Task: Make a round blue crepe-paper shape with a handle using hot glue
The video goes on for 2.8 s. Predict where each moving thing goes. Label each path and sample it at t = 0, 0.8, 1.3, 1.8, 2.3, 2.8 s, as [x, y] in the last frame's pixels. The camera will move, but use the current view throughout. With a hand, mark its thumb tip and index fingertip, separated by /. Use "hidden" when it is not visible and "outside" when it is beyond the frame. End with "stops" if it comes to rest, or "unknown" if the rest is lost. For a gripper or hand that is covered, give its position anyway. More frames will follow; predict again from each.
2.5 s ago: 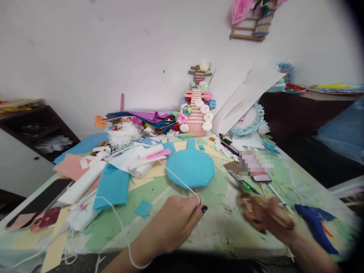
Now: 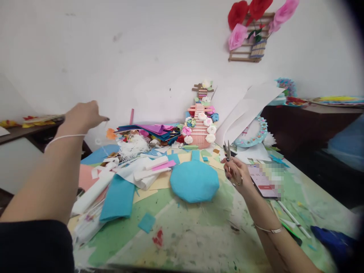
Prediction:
white string: [105, 133] [188, 184] [206, 151] [188, 153] [163, 136] [184, 177]
gold-handled scissors: [231, 163] [213, 169] [287, 154] [307, 172] [234, 198] hidden
left hand: [114, 115]/[104, 111] [188, 166]/[184, 171] [159, 145]/[158, 150] [130, 127]/[130, 132] [166, 122]/[169, 123] [208, 188]/[205, 193]
right hand: [226, 159]/[225, 163] [201, 171]/[202, 165] [271, 158]/[274, 153] [285, 175]/[287, 168] [233, 199]/[232, 195] [213, 175]/[199, 189]

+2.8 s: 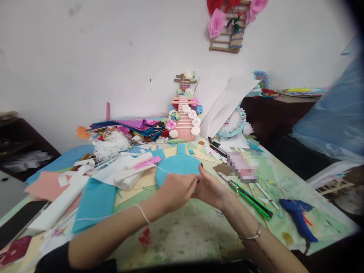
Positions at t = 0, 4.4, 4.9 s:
white string: [168, 171] [206, 186] [208, 190]
left hand: [192, 180]/[190, 185] [165, 150]/[163, 152] [165, 153]/[163, 154]

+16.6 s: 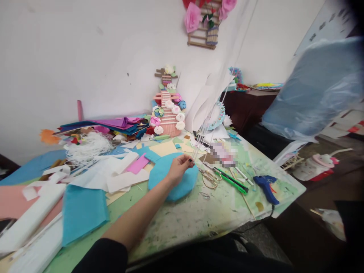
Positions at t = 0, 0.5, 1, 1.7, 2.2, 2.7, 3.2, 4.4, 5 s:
white string: [219, 95] [203, 63] [183, 89] [124, 118] [149, 125] [148, 130] [150, 130] [154, 142] [155, 144]
left hand: [193, 159]/[192, 162] [195, 152]/[193, 154] [133, 128]/[129, 127] [96, 45]/[98, 50] [146, 87]/[146, 89] [147, 94]/[146, 98] [151, 93]/[147, 95] [150, 99]/[153, 97] [144, 102]/[150, 98]

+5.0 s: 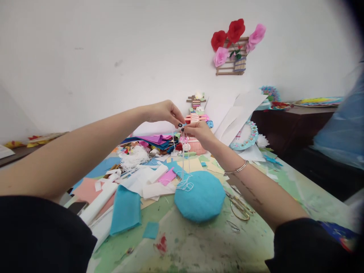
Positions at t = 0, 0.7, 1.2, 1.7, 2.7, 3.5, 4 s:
white string: [185, 161] [180, 159] [167, 160] [167, 157] [180, 154] [185, 158] [187, 158]
left hand: [180, 127]/[184, 124] [169, 127]/[172, 131] [159, 136]/[158, 141] [159, 132]/[160, 138] [178, 119]/[183, 117] [182, 131]/[189, 129] [184, 128]/[188, 128]
right hand: [183, 131]/[182, 135] [177, 129]/[176, 135] [174, 168]/[175, 166] [171, 152]/[171, 152] [179, 125]/[182, 113] [187, 129]/[186, 115] [188, 130]/[187, 113]

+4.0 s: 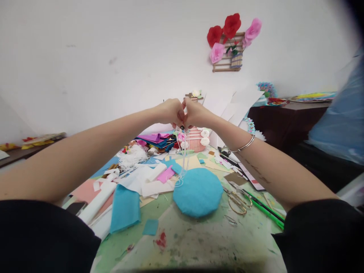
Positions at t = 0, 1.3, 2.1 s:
white string: [184, 155] [181, 112] [172, 117]
left hand: [181, 126]/[184, 126] [160, 108]/[160, 108] [123, 93]/[124, 92]
right hand: [184, 128]/[183, 111] [197, 122]/[196, 116] [213, 140]/[214, 140]

